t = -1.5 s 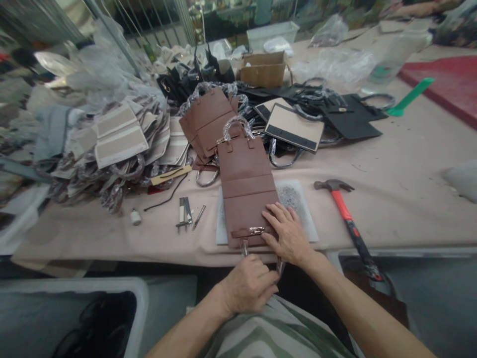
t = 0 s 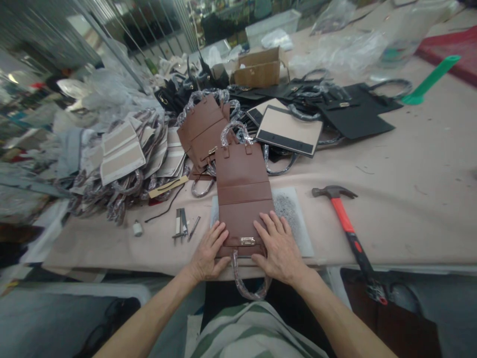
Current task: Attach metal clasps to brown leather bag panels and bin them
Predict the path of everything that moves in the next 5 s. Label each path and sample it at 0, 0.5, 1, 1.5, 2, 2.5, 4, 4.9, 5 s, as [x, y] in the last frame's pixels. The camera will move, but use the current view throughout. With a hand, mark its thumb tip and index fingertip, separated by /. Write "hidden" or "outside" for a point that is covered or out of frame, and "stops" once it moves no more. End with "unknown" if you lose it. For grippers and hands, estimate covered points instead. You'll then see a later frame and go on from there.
two-pronged metal punch: [178, 225] [178, 225] [178, 225] [178, 225] [178, 225] [178, 225] [191, 232] [204, 248] [205, 247]
left hand: [227, 256]/[228, 232] [228, 256]/[227, 232] [230, 256]/[227, 232] [231, 257]/[229, 235] [229, 251]/[232, 238] [206, 236]/[209, 232] [198, 236]/[194, 229] [214, 248]/[212, 243] [216, 248]/[213, 243]
right hand: [254, 253]/[254, 223] [256, 254]/[255, 222] [256, 255]/[255, 223] [257, 254]/[255, 223] [260, 249]/[258, 236] [259, 250]/[257, 234] [256, 253]/[254, 228] stops

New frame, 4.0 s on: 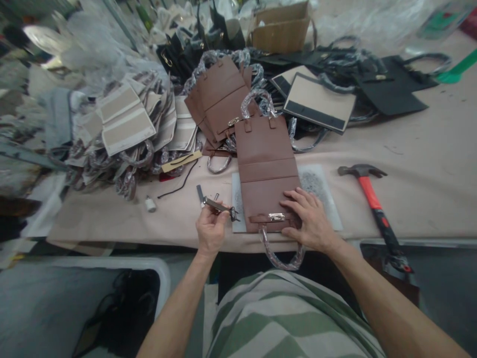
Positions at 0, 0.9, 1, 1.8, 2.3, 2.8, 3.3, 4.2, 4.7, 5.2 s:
two-pronged metal punch: [218, 207] [236, 223] [237, 222] [231, 220] [235, 216] [241, 214] [236, 215] [245, 214] [248, 215] [249, 213]
left hand: [228, 211]/[221, 204] [246, 223]/[244, 218] [248, 222]/[246, 218] [244, 221]/[242, 218] [247, 218]/[245, 214] [251, 217]/[251, 213] [249, 218]/[249, 214] [254, 217]/[255, 215] stops
right hand: [284, 228]/[281, 205] [281, 228]/[282, 205] [282, 228]/[282, 205] [282, 228]/[281, 205] [282, 228]/[281, 205] [283, 228]/[282, 204] [283, 228]/[281, 204] [283, 228]/[282, 204] [285, 226]/[284, 204] [374, 210]/[382, 212]

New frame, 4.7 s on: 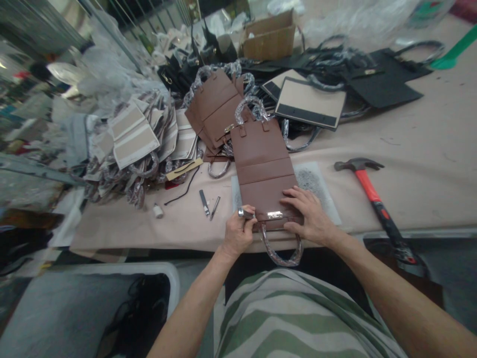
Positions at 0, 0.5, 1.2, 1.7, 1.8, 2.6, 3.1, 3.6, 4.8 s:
red and black claw hammer: [375, 200] [375, 199] [373, 200] [372, 184] [377, 172] [365, 198] [359, 211] [371, 204] [371, 204]
two-pronged metal punch: [247, 215] [248, 213] [246, 214] [249, 210] [249, 210] [254, 211] [253, 215] [250, 215] [255, 208]
left hand: [252, 218]/[254, 215] [252, 218]/[254, 214] [252, 218]/[254, 215] [252, 218]/[256, 215] [253, 217]/[256, 215] [254, 219]/[258, 215] [253, 219]/[258, 216] [254, 220]/[256, 215] [270, 210]/[268, 208]
right hand: [283, 224]/[282, 203] [372, 202]/[382, 204] [370, 205]/[373, 200] [353, 177]/[361, 189] [351, 175]/[357, 188] unknown

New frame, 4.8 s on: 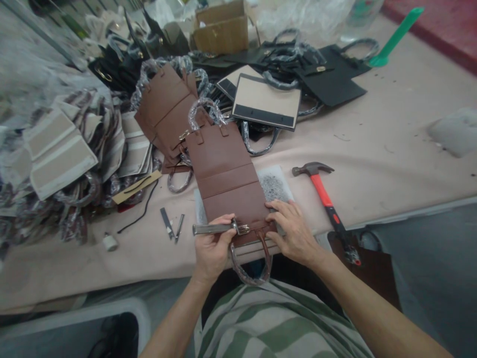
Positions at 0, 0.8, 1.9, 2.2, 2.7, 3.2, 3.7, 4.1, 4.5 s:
two-pronged metal punch: [215, 229] [244, 226] [244, 220] [246, 224] [240, 222] [241, 223] [248, 232] [248, 229] [251, 231]
left hand: [232, 229]/[229, 225] [258, 225]/[256, 220] [257, 223]/[257, 219] [259, 225]/[258, 222] [256, 222]/[253, 220] [256, 224]/[254, 220] [261, 229]/[260, 225] [260, 227]/[261, 224] [261, 229]/[264, 227]
right hand: [270, 231]/[268, 223] [271, 231]/[271, 225] [278, 234]/[275, 235] [278, 234]/[275, 235] [277, 232]/[268, 234] stops

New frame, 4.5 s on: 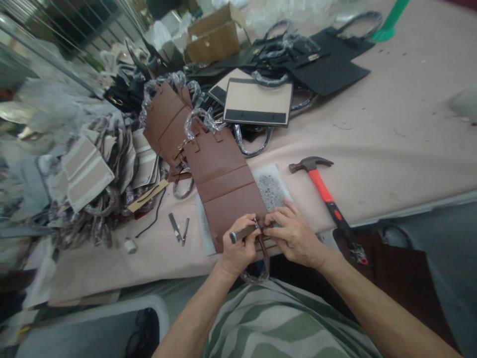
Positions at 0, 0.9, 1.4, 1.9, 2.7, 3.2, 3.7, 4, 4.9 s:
red and black claw hammer: [329, 201] [329, 201] [329, 201] [324, 204] [326, 210] [337, 262] [340, 263] [339, 197] [317, 200]
two-pronged metal punch: [244, 232] [248, 229] [245, 231] [247, 232] [254, 233] [253, 230] [254, 233] [250, 232] [177, 224]
left hand: [254, 228]/[256, 226] [256, 227]/[258, 224] [257, 228]/[258, 224] [256, 226]/[258, 223] [258, 227]/[261, 224] [260, 227]/[263, 227] [261, 227]/[264, 228] [260, 227]/[264, 226] [186, 209]/[190, 212]
right hand: [274, 233]/[264, 235] [275, 230]/[268, 229] [325, 205]/[328, 197] [311, 202]/[317, 201] [315, 202]/[317, 207] [341, 273]/[359, 287] [336, 269]/[358, 284] [337, 203]/[342, 218] [268, 229]/[261, 220]

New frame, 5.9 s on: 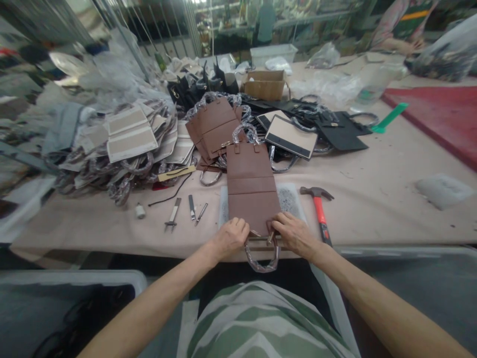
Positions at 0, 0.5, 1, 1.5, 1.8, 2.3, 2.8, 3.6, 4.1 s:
flat dark metal chisel punch: [192, 207] [192, 207] [192, 207] [192, 207] [191, 205] [220, 205] [242, 218] [246, 221] [248, 218]
left hand: [244, 232]/[245, 235] [235, 240]/[247, 236] [242, 246]/[244, 236] [195, 208]/[188, 211] [194, 212]/[189, 211] [227, 208]/[221, 202] [247, 222]/[246, 219] [249, 224]/[251, 222] [250, 223]/[253, 221]

